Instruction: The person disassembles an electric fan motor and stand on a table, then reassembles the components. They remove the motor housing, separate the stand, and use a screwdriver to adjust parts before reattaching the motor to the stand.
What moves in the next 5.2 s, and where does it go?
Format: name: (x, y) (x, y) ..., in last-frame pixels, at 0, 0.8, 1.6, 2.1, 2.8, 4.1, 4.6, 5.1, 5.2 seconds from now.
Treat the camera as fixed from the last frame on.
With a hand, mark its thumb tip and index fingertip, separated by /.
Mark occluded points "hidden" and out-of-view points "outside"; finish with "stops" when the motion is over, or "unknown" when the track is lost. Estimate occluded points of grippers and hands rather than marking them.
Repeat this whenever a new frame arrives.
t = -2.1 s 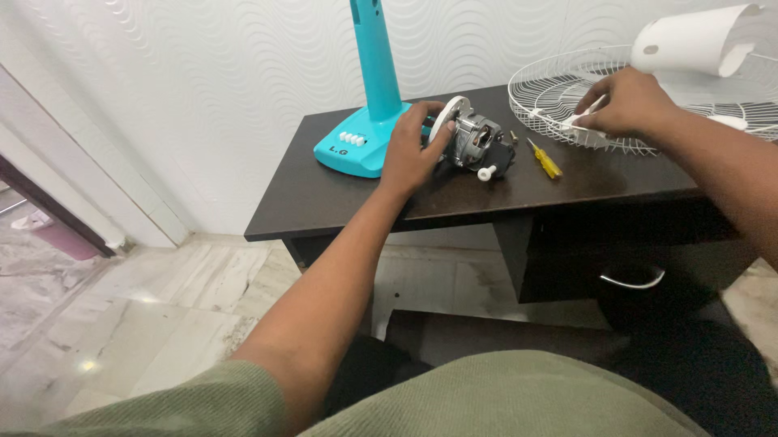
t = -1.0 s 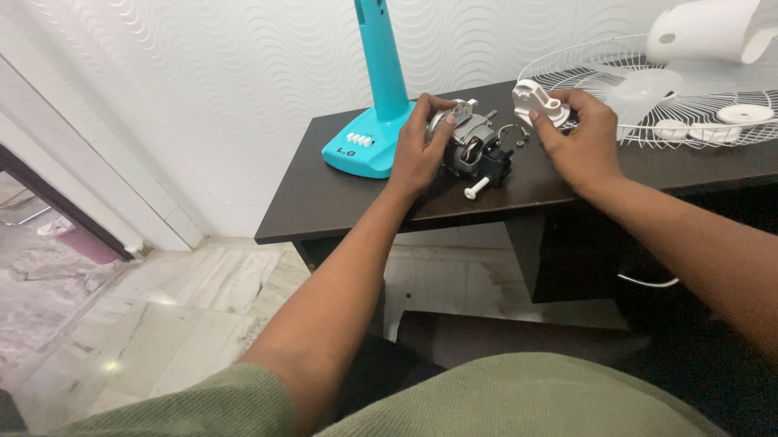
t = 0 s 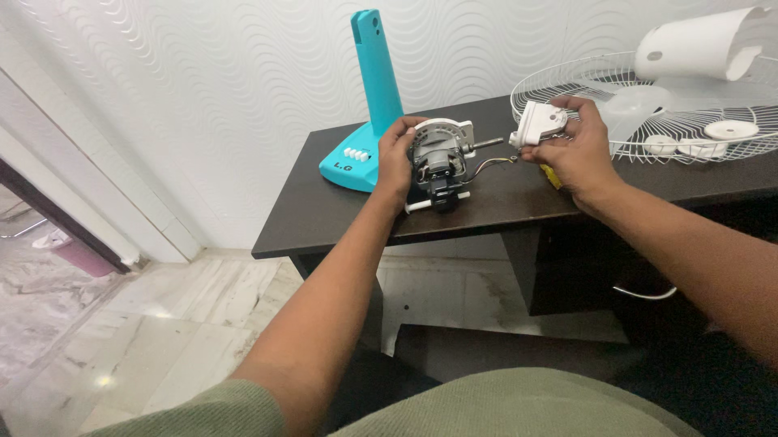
white plastic neck bracket: (539, 125) (532, 138) (535, 132) (532, 131) (530, 141) (504, 161) (501, 164) (499, 158) (510, 166)
right hand: (536, 147)/(552, 104) (537, 144)/(536, 116) (541, 137)/(545, 107) (549, 133)/(558, 111) (546, 141)/(549, 129) (520, 140)/(521, 138) (504, 158)/(507, 155) (503, 155)/(511, 146) (516, 140)/(524, 130)

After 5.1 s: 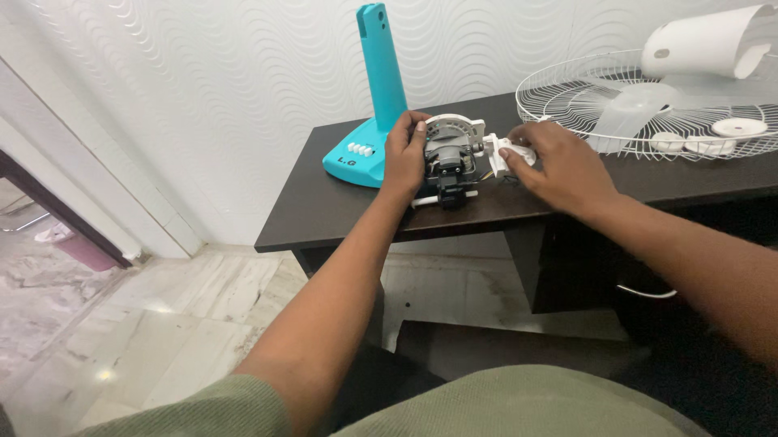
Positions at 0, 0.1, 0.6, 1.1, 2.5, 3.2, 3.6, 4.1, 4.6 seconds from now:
metal fan motor: (450, 153) (450, 153) (449, 157) (457, 152) (452, 150) (452, 150) (468, 154) (464, 145) (465, 137)
small white round gear: (667, 143) (667, 143) (665, 149) hidden (534, 110) (555, 94) hidden hidden hidden
black gearbox cover with white pin: (438, 198) (438, 199) (436, 202) (442, 197) (438, 193) (438, 193) (452, 195) (453, 181) (471, 104)
left hand: (422, 123)/(430, 124) (422, 123)/(431, 124) (427, 124)/(431, 130) (435, 123)/(435, 131) (482, 111)/(520, 98) (492, 129)/(499, 144) (441, 193)/(432, 180) (447, 183)/(433, 174) (471, 106)/(453, 100)
right hand: (507, 153)/(515, 144) (521, 138)/(529, 127) (661, 152)/(671, 135) (640, 111)/(654, 94) (541, 85)/(535, 107) (562, 67)/(561, 93) (542, 159)/(560, 148) (538, 164)/(550, 156) (537, 142)/(551, 137)

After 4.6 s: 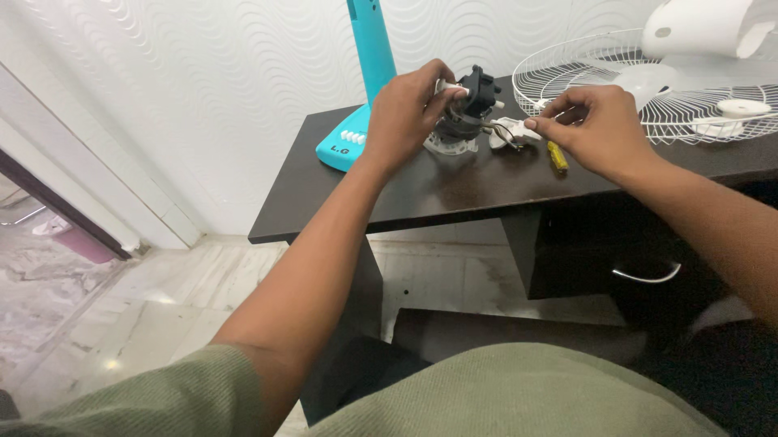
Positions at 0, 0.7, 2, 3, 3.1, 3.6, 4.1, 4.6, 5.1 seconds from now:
metal fan motor: (459, 123) (473, 127) (466, 132) (463, 127) (465, 124) (483, 124) (500, 133) (500, 122) (504, 126)
white plastic neck bracket: (511, 134) hidden (514, 126) (514, 126) (514, 126) hidden hidden hidden (538, 142)
black gearbox cover with white pin: (464, 89) (502, 59) (494, 62) (615, 48) (620, 47) (577, 40) (537, 38) (532, 72) (521, 74)
left hand: (465, 90)/(446, 85) (484, 45)/(472, 57) (472, 49)/(467, 64) (493, 130)/(456, 77) (494, 145)/(460, 79) (478, 161)/(478, 88) (492, 157)/(500, 112) (498, 141)/(488, 90) (503, 146)/(486, 96)
right hand: (533, 126)/(548, 121) (515, 131)/(519, 122) (550, 72)/(550, 55) (621, 59)/(635, 43) (621, 63)/(636, 43) (581, 56)/outside (547, 56)/outside (544, 92)/(530, 24) (537, 91)/(501, 28)

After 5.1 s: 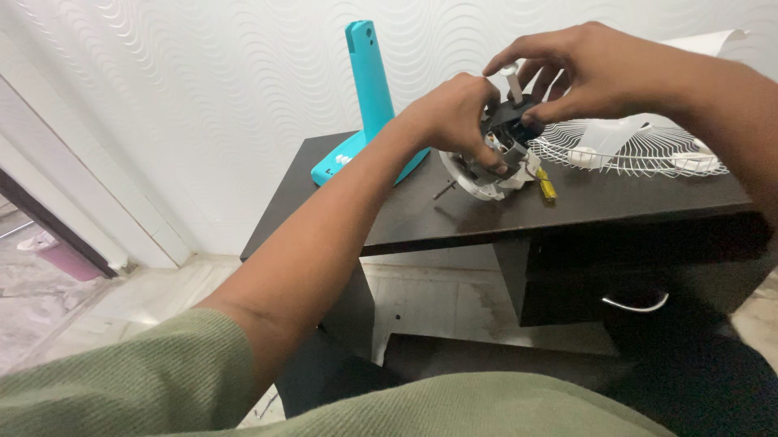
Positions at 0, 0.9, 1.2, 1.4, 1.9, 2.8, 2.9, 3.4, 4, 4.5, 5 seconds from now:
metal fan motor: (497, 152) (495, 155) (495, 160) (480, 164) (480, 163) (482, 161) (481, 161) (478, 163) (474, 167) (471, 174) (480, 150)
black gearbox cover with white pin: (514, 104) (522, 121) (527, 132) (525, 132) (526, 132) (526, 130) (525, 132) (522, 131) (519, 132) (525, 133) (535, 96)
left hand: (496, 170)/(481, 123) (501, 183)/(493, 119) (502, 192)/(494, 122) (451, 106)/(477, 96) (449, 115)/(464, 125) (446, 121)/(460, 100) (437, 139)/(460, 106) (480, 206)/(460, 133) (471, 215)/(458, 134) (469, 220)/(443, 150) (487, 190)/(450, 136)
right hand: (529, 121)/(496, 62) (526, 149)/(518, 80) (524, 158)/(527, 94) (522, 157)/(525, 97) (524, 155)/(525, 92) (525, 156)/(525, 90) (522, 157)/(524, 91) (520, 156)/(526, 89) (516, 157)/(526, 87) (528, 153)/(539, 85) (538, 120)/(537, 59)

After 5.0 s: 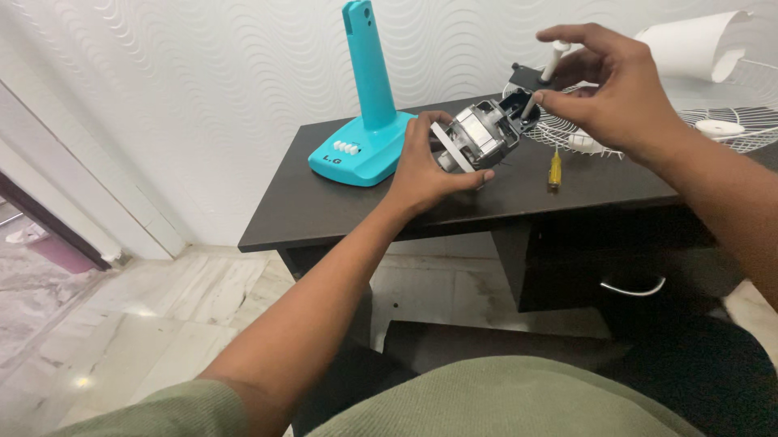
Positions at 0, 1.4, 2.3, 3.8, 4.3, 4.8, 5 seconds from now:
metal fan motor: (480, 136) (474, 134) (473, 137) (456, 132) (441, 162) (456, 146) (452, 146)
white plastic neck bracket: hidden hidden hidden hidden (469, 92) (453, 92) (440, 98)
black gearbox cover with white pin: (537, 79) (518, 99) (513, 105) (469, 132) (456, 172) (465, 174) (470, 165)
left hand: (488, 177)/(449, 121) (489, 173)/(445, 117) (486, 177)/(444, 120) (477, 172)/(444, 112) (454, 191)/(443, 118) (459, 183)/(437, 131) (460, 181)/(431, 132)
right hand: (540, 104)/(540, 39) (512, 119)/(509, 90) (518, 101)/(523, 89) (453, 163)/(460, 88) (450, 202)/(434, 136) (468, 207)/(493, 157) (475, 201)/(494, 182)

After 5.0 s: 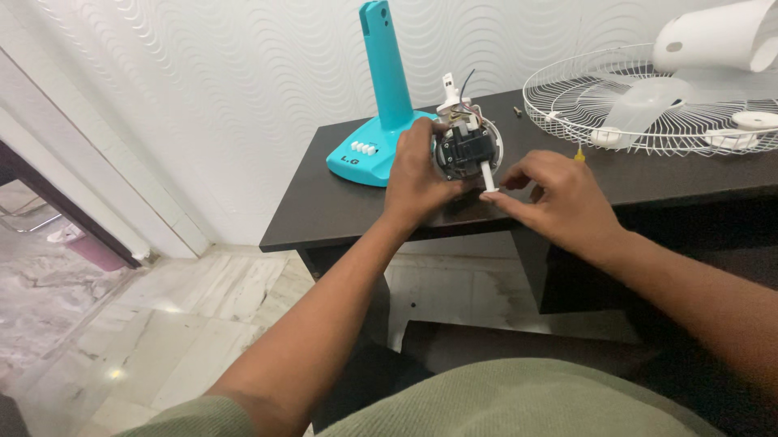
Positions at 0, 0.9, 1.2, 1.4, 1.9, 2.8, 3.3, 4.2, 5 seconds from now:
white plastic neck bracket: (452, 96) (410, 107) (402, 110) (419, 98) (424, 98) stops
small white round gear: (605, 137) (605, 137) (605, 137) (605, 137) (605, 137) (596, 136) (570, 88) (505, 129) (502, 129)
black gearbox cover with white pin: (484, 164) (503, 146) (503, 145) (505, 168) (503, 174) (501, 166) (507, 163) stops
left hand: (474, 181)/(444, 131) (480, 177)/(443, 135) (479, 176)/(444, 134) (473, 178)/(457, 139) (475, 185)/(463, 146) (472, 185)/(464, 134) (476, 183)/(471, 136) stops
right hand: (490, 201)/(509, 181) (526, 157)/(518, 165) (519, 167)/(514, 165) (517, 181)/(517, 168) (521, 183)/(521, 170) (612, 135)/(597, 120) (576, 108)/(575, 89) (514, 141)/(510, 132) (504, 139)/(508, 130)

